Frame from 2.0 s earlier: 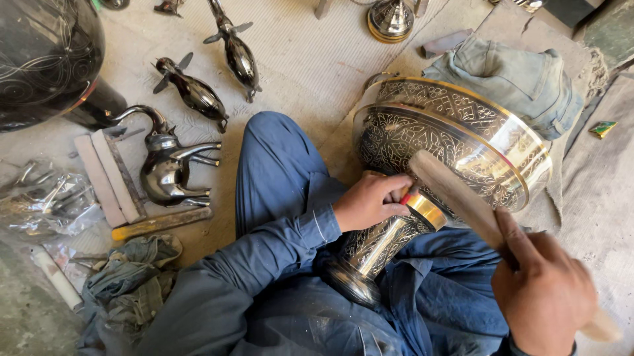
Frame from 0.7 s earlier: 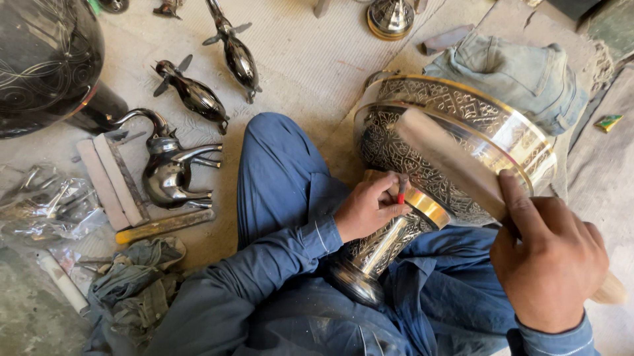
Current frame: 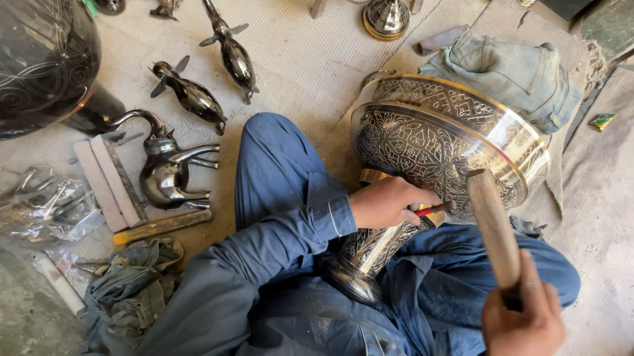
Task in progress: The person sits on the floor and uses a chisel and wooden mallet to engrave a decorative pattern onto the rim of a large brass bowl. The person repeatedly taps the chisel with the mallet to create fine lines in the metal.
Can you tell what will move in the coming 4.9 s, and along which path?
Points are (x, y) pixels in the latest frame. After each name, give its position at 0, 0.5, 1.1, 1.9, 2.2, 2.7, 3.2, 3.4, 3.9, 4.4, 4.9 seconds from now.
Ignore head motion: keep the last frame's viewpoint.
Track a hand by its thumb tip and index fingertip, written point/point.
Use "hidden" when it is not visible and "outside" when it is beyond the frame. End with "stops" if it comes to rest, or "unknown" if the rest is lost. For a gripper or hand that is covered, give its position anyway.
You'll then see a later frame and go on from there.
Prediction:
wooden mallet stick: (505, 262) (497, 276) (498, 252) (500, 220) (513, 231) (500, 240) (511, 237) (501, 244) (509, 233) (507, 257) (499, 276)
small chisel with red band: (432, 210) (430, 214) (405, 190) (399, 188) (410, 192) (417, 203) (421, 200) (408, 194) (408, 200) (415, 202) (430, 213)
left hand: (419, 226)/(442, 203) (416, 228)/(439, 208) (407, 208)/(412, 184) (405, 207)/(404, 185) (410, 209)/(417, 180) (416, 215)/(423, 196) (413, 216)/(423, 193) (410, 213)/(412, 189) (410, 217)/(412, 188) (413, 218)/(422, 188) (418, 230)/(440, 207)
right hand: (513, 292)/(531, 258) (500, 301)/(508, 268) (502, 267)/(515, 232) (517, 228)/(486, 186) (524, 241)/(509, 209) (512, 259)/(511, 225) (516, 262)/(525, 224) (507, 263)/(515, 227) (517, 257)/(519, 218) (513, 272)/(510, 238) (500, 299)/(509, 264)

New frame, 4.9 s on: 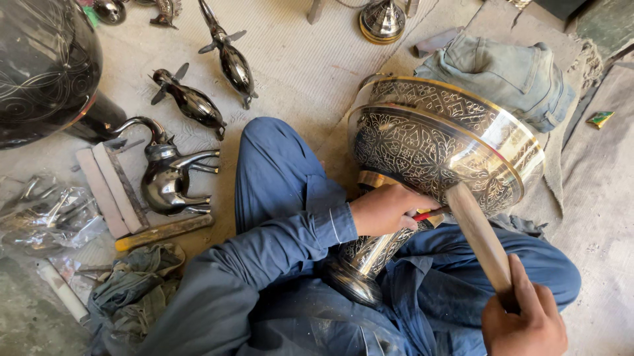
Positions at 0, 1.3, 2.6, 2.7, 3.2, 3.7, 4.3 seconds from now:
wooden mallet stick: (500, 275) (504, 235) (505, 232) (512, 233) (504, 237) (502, 240) (487, 225)
small chisel with red band: (429, 214) (405, 199) (407, 197) (408, 196) (414, 207) (402, 203) (388, 205)
left hand: (418, 230)/(439, 207) (405, 218)/(406, 195) (409, 214)/(410, 188) (408, 214)/(410, 184) (409, 223)/(418, 194) (403, 221)/(401, 199) (398, 221)/(388, 210)
right hand: (502, 298)/(510, 263) (511, 249)/(505, 213) (515, 239)/(502, 205) (521, 240)/(509, 204) (517, 249)/(515, 212) (512, 247)/(493, 211) (501, 240)/(471, 196)

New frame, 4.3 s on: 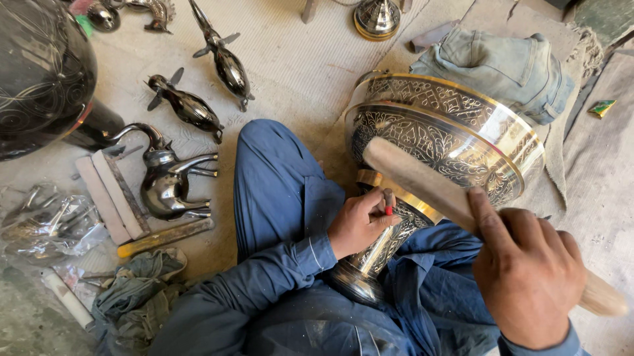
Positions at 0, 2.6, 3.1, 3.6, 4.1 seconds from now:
wooden mallet stick: (487, 222) (446, 262) (453, 266) (475, 279) (489, 238)
left hand: (399, 220)/(388, 209) (205, 310)/(222, 275) (394, 212)/(398, 197) (397, 213)/(392, 197) (394, 211)/(383, 194)
right hand: (502, 236)/(471, 193) (457, 264)/(462, 246) (450, 271)/(469, 245) (465, 290)/(490, 258) (501, 256)/(499, 223)

